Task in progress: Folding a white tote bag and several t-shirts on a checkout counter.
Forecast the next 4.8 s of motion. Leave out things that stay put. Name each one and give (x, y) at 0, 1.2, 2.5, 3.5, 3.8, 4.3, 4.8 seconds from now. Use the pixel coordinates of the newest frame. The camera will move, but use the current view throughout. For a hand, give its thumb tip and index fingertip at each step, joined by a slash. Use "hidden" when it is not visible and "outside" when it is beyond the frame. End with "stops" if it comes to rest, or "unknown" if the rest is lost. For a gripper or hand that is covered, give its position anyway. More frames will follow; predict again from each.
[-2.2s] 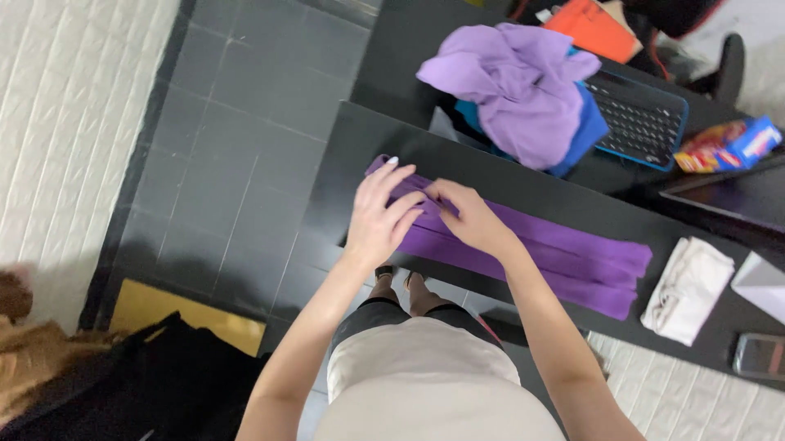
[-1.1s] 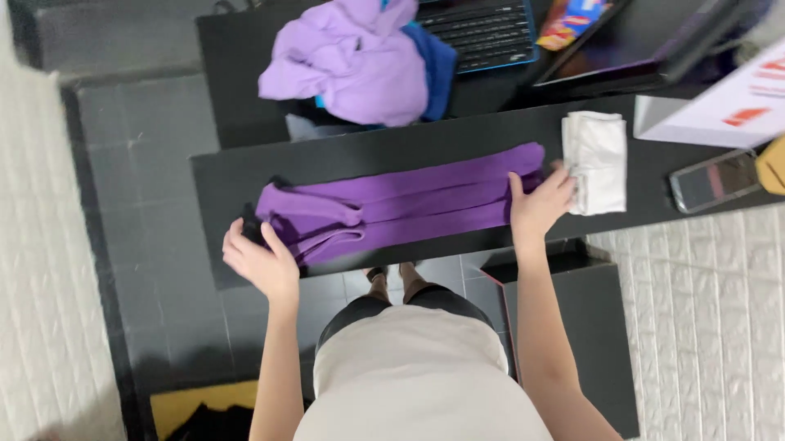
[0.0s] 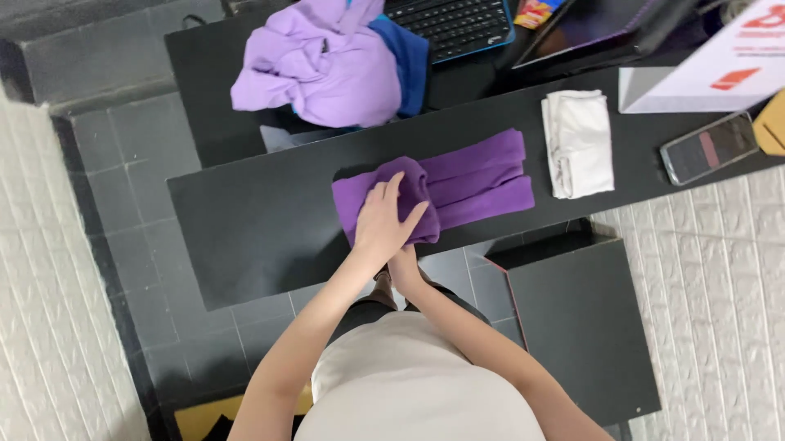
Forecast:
dark purple t-shirt: (432, 194) (394, 206) (533, 152) (589, 134) (583, 135) (585, 149) (585, 149)
left hand: (423, 203)/(401, 173) (331, 210)/(344, 192) (495, 125)/(508, 154) (590, 129)/(558, 119) (547, 149)/(528, 135) (397, 212)/(403, 205) (323, 253)/(333, 249)
right hand: (367, 244)/(385, 212) (364, 229)/(369, 209) (530, 219)/(532, 168) (628, 138)/(647, 125) (565, 153)/(580, 124) (402, 104)/(396, 103) (308, 97)/(308, 56)

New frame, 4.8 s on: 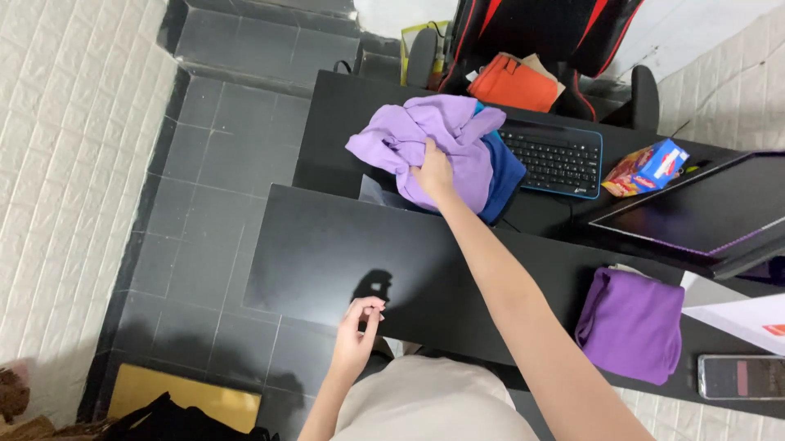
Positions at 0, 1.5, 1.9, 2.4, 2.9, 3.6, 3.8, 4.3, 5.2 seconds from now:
lavender t-shirt: (429, 149) (374, 281) (375, 286) (355, 314) (307, 314) (358, 292) (437, 314) (492, 335) (419, 265)
left hand: (376, 309)/(384, 309) (267, 254)/(258, 250) (318, 260)/(303, 241) (218, 288)/(237, 289) (169, 312)/(165, 305) (200, 262)/(212, 259) (341, 370)/(325, 343) outside (282, 303)/(273, 303)
right hand: (411, 168)/(428, 139) (420, 315)/(424, 311) (395, 271)/(396, 257) (354, 293)/(334, 264) (346, 280)/(358, 264) (550, 254)/(558, 252) (608, 270)/(617, 251) unknown

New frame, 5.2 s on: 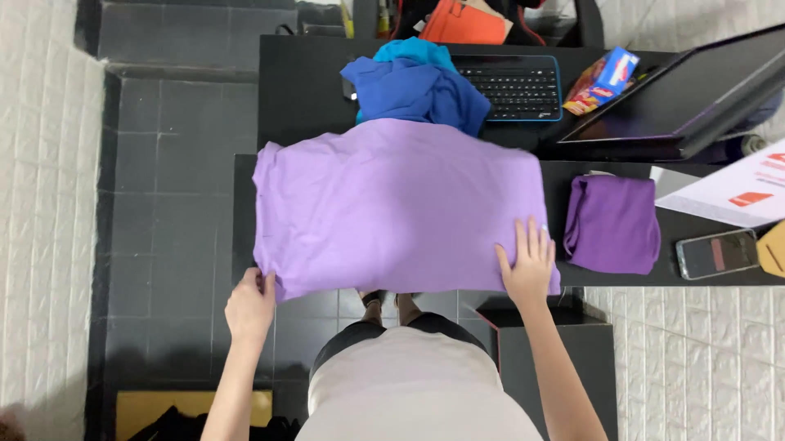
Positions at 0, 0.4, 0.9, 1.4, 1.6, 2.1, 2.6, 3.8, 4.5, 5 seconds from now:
lavender t-shirt: (402, 211) (399, 218) (403, 221) (402, 213) (404, 216) (401, 214) (399, 223) (391, 244) (399, 218) (397, 210)
left hand: (272, 275)/(262, 279) (252, 249)/(231, 245) (265, 156)/(259, 161) (264, 151)/(240, 134) (324, 185)/(296, 156) (267, 262)/(241, 267) (259, 301)/(265, 306) (278, 353)/(282, 350) (254, 223)/(264, 224) (258, 252)/(233, 247)
right hand: (497, 247)/(517, 222) (522, 246)/(539, 242) (537, 162)/(545, 160) (546, 151)/(562, 144) (487, 193)/(501, 166) (537, 273)/(548, 276) (542, 284)/(542, 287) (543, 327)/(547, 316) (556, 227)/(555, 222) (540, 248)/(551, 240)

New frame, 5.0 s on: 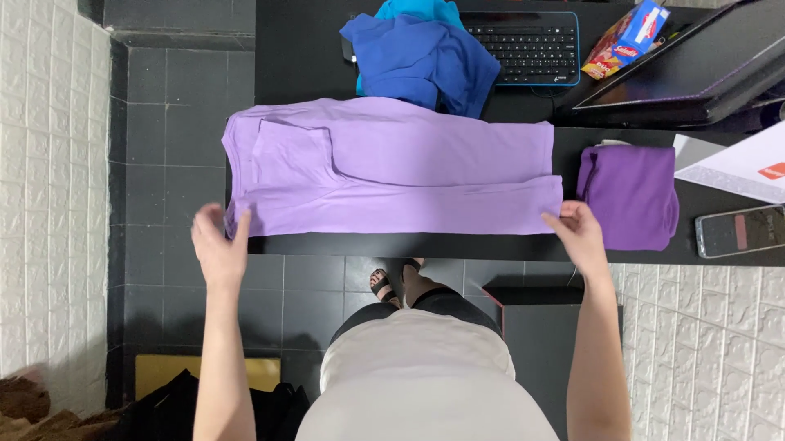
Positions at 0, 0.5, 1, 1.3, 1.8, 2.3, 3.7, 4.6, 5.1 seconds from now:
lavender t-shirt: (392, 172) (398, 176) (394, 182) (392, 181) (367, 182) (368, 172) (401, 173) (403, 164) (399, 182)
left hand: (248, 212)/(222, 206) (239, 222)/(235, 228) (248, 239)/(235, 238) (248, 239)/(235, 238) (245, 247)/(232, 252) (237, 242)/(231, 252) (290, 101)/(273, 98) (280, 115)/(280, 114) (294, 156)/(284, 142)
right hand: (545, 215)/(557, 207) (561, 216)/(568, 218) (442, 197)/(445, 180) (329, 175)/(337, 157) (279, 158)/(253, 145) (347, 221)/(345, 218) (478, 120)/(483, 107) (525, 142)/(521, 128) (539, 161)/(531, 153)

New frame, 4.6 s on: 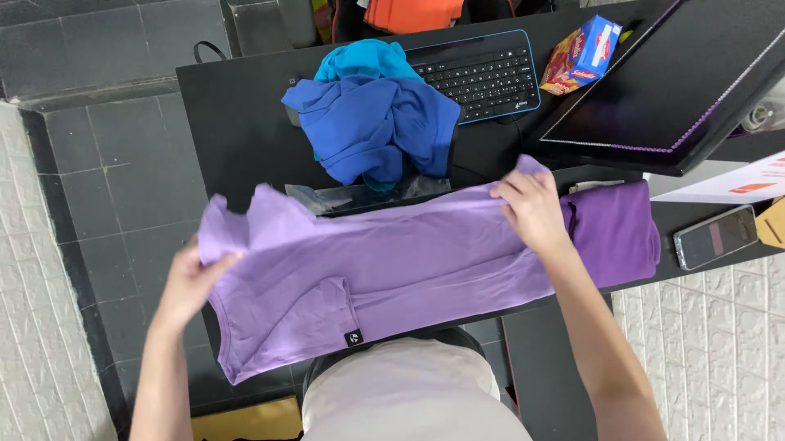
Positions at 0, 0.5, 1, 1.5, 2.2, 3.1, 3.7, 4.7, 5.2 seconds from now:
lavender t-shirt: (386, 269) (386, 285) (392, 289) (387, 284) (381, 284) (382, 289) (368, 303) (376, 286) (384, 277)
left hand: (245, 257)/(244, 256) (270, 285)/(255, 269) (289, 364)/(287, 338) (276, 367)/(276, 355) (207, 273)/(202, 279) (259, 370)/(258, 379) (247, 334)/(229, 326) (348, 292)/(346, 260) (361, 293)/(355, 258)
right hand: (503, 206)/(497, 195) (521, 229)/(512, 224) (520, 251)/(516, 240) (513, 265)/(522, 259) (524, 200)/(529, 202) (341, 337)/(330, 329) (297, 320)/(296, 315) (380, 252)/(390, 241) (510, 242)/(550, 241)

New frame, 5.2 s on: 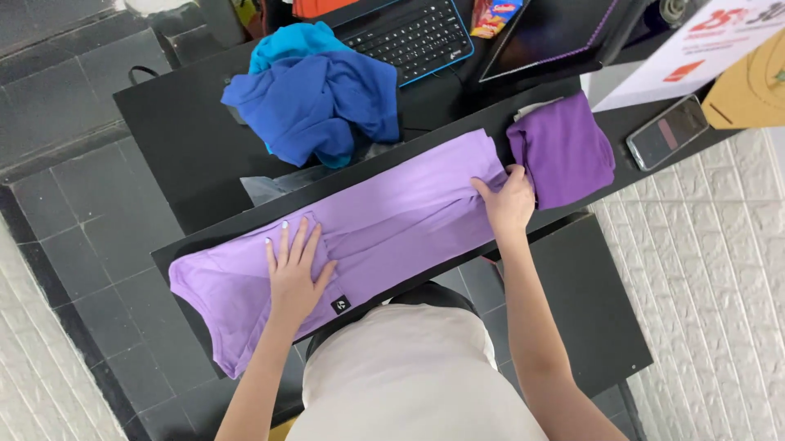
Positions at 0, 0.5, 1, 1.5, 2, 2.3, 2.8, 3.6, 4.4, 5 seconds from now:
lavender t-shirt: (356, 243) (316, 265) (307, 268) (305, 266) (301, 274) (301, 277) (352, 257) (363, 234) (377, 225) (376, 221)
left hand: (335, 261)/(320, 227) (358, 230)/(354, 210) (337, 223)/(318, 203) (268, 322)/(249, 317) (246, 356)/(227, 375) (247, 362)/(244, 375) (416, 309)/(409, 303) (354, 250)/(348, 220) (376, 238)/(366, 207) (542, 171)/(503, 157)
right hand: (471, 184)/(509, 173) (400, 236)/(401, 216) (340, 294)/(344, 254) (322, 274)/(315, 237) (219, 255)/(177, 254) (214, 270)/(192, 268) (326, 181)/(324, 194) (395, 262)/(374, 258) (395, 265)/(385, 234) (598, 146)/(611, 139)

